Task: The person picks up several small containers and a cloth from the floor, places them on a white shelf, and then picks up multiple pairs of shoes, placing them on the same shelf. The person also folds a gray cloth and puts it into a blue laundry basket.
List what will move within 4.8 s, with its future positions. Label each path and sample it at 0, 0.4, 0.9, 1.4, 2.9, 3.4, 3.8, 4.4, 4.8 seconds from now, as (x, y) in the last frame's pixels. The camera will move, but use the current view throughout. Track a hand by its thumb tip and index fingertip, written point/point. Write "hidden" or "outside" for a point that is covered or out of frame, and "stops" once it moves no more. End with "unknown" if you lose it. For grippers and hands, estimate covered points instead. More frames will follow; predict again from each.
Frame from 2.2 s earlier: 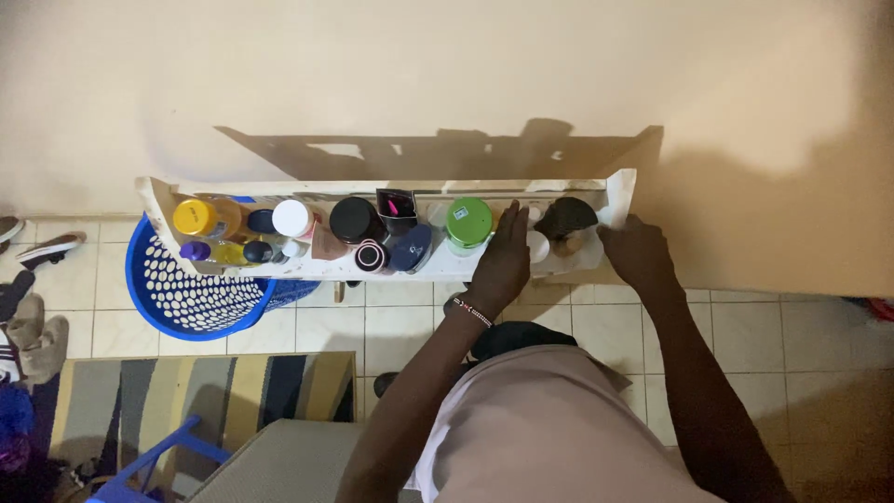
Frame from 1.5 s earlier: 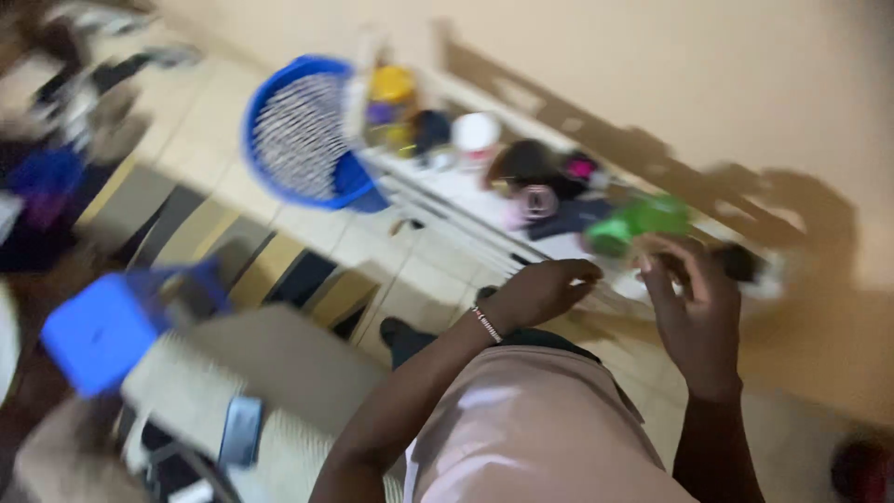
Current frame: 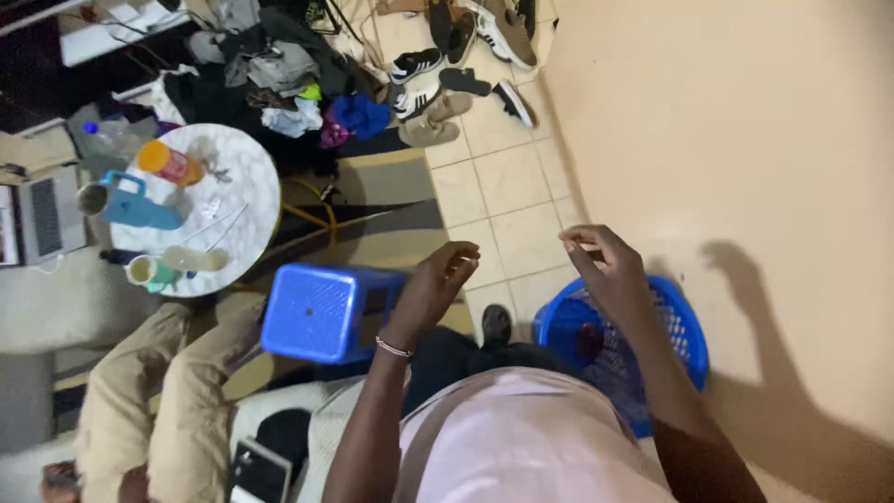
small dark blue container: hidden hidden hidden hidden hidden (423, 56) (379, 97) (479, 222) (561, 407)
left hand: (473, 272)/(474, 261) (445, 159)/(446, 157) (381, 58)/(381, 57) (360, 46)/(361, 48) (372, 150)/(373, 155) (373, 53)/(370, 47) (393, 116)/(388, 99) (480, 232)/(482, 220) (553, 443)/(556, 359)
right hand: (569, 252)/(567, 242) (515, 134)/(516, 128) (444, 32)/(453, 28) (416, 27)/(422, 28) (425, 128)/(422, 130) (427, 55)/(426, 63) (402, 99)/(401, 106) (499, 229)/(495, 218) (642, 403)/(595, 335)

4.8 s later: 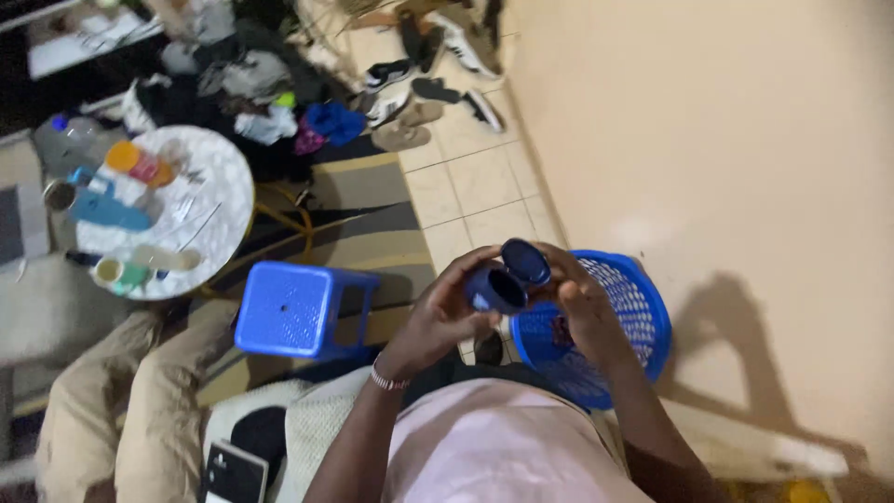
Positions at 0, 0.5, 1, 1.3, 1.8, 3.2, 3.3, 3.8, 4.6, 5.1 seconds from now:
small dark blue container: (499, 286) outside outside outside outside outside outside outside hidden hidden
left hand: (496, 322)/(497, 258) outside outside outside outside outside outside (398, 458)/(400, 439) (367, 258)/(367, 255) (410, 129)/(411, 133)
right hand: (567, 286)/(535, 253) outside outside outside outside outside outside outside/(502, 446) (467, 234)/(467, 224) (473, 137)/(474, 140)

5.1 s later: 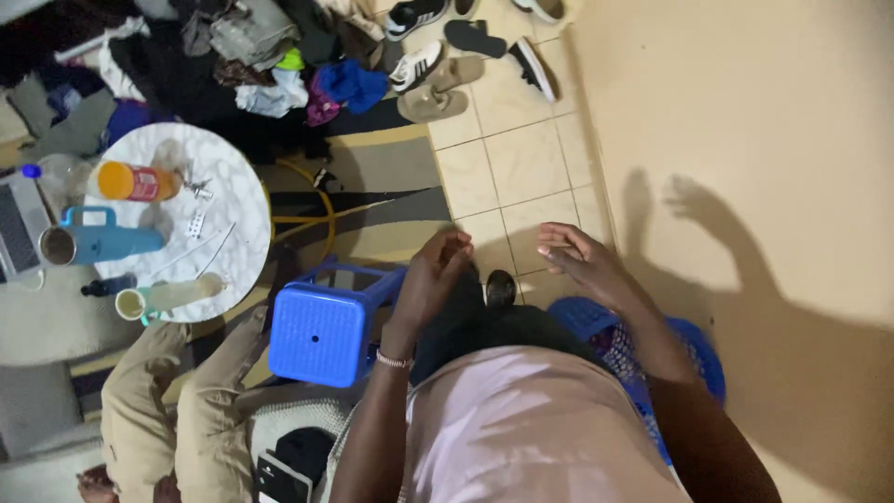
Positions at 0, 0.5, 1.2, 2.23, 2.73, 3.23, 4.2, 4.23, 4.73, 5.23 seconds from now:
gray shorts with white spots: (254, 34) (254, 34) (254, 34) (254, 34) (259, 55) outside outside outside outside (359, 36)
left hand: (465, 250)/(464, 241) (402, 97)/(402, 98) outside (289, 86)/(291, 91) (273, 34)/(275, 38) outside outside outside outside outside
right hand: (544, 252)/(541, 231) (483, 71)/(492, 63) outside outside (317, 15)/(328, 14) outside outside outside outside (384, 41)/(378, 12)

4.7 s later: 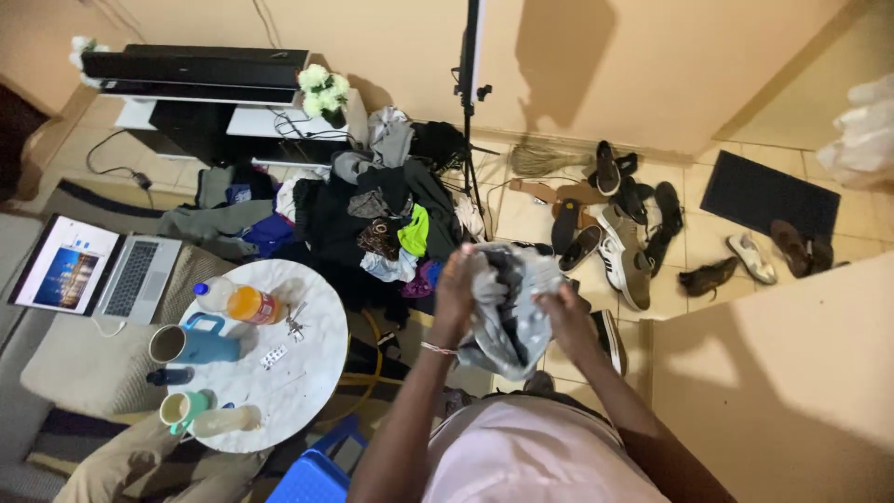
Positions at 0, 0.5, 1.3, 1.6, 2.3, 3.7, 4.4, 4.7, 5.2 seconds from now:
gray shorts with white spots: (507, 307) (504, 354) (515, 369) (508, 336) (515, 340) outside outside outside outside
left hand: (465, 251)/(477, 252) (532, 303)/(534, 313) (514, 333)/(511, 317) (506, 297)/(501, 295) (593, 372)/(596, 340) outside outside outside outside
right hand: (537, 300)/(544, 294) (514, 336)/(517, 314) (544, 301)/(524, 310) (583, 310)/(573, 306) (589, 342)/(562, 322) outside outside outside outside

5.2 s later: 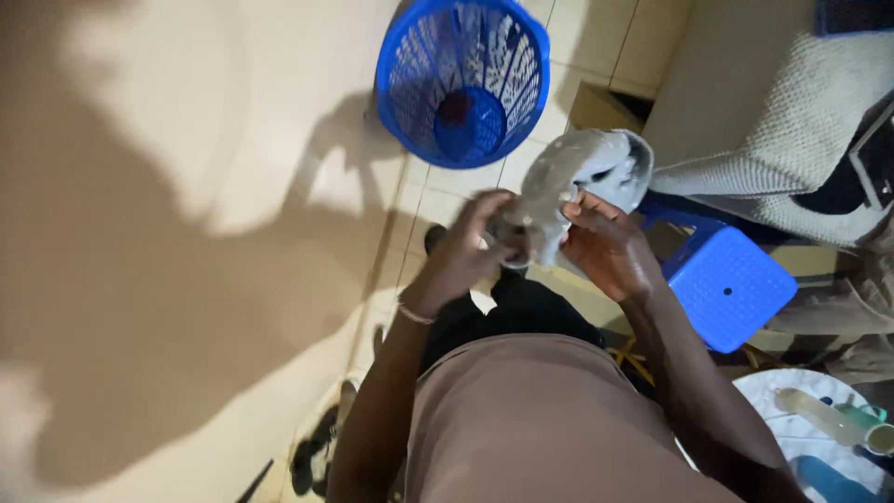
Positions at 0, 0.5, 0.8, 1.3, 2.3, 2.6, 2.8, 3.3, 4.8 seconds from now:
gray shorts with white spots: (576, 186) (525, 166) (456, 171) (422, 143) (427, 170) (513, 111) (510, 128) (470, 171) (433, 210)
left hand: (516, 243)/(503, 200) (517, 124)/(523, 140) (460, 111)/(467, 131) (413, 59)/(435, 82) (443, 114)/(452, 138) (422, 156)/(425, 113) (428, 143)/(436, 133) (410, 96)/(442, 108) (456, 131)/(441, 130)
right hand: (573, 206)/(568, 205) (499, 191)/(502, 193) (491, 187)/(477, 185) (420, 195)/(412, 187) (445, 182)/(468, 162) (563, 124)/(561, 96) (587, 130)/(575, 101) (553, 174)/(551, 173) (455, 174)/(455, 166)

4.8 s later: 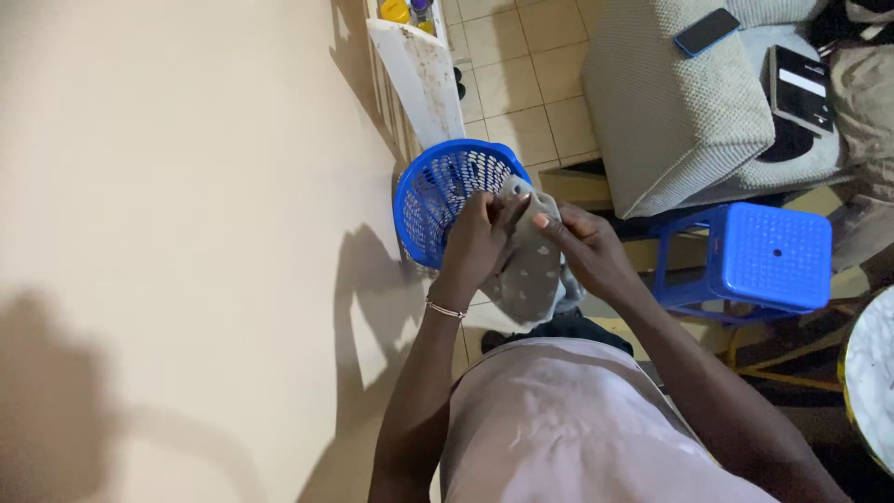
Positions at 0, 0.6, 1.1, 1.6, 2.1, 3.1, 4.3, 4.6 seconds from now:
gray shorts with white spots: (531, 263) (506, 250) (499, 292) (526, 290) (535, 243) (551, 186) (559, 219) (604, 195)
left hand: (521, 198)/(503, 209) (506, 213)/(510, 224) (494, 221)/(502, 235) (519, 235)/(528, 242) (451, 234)/(465, 222) (547, 215)/(524, 147) (465, 212)/(469, 196) (512, 207)/(501, 204)
right hand: (541, 221)/(531, 223) (589, 209)/(577, 213) (511, 271)/(508, 269) (526, 268)/(518, 252) (547, 243)/(546, 218) (533, 238)/(534, 210) (637, 203)/(627, 203) (680, 138)/(673, 117)

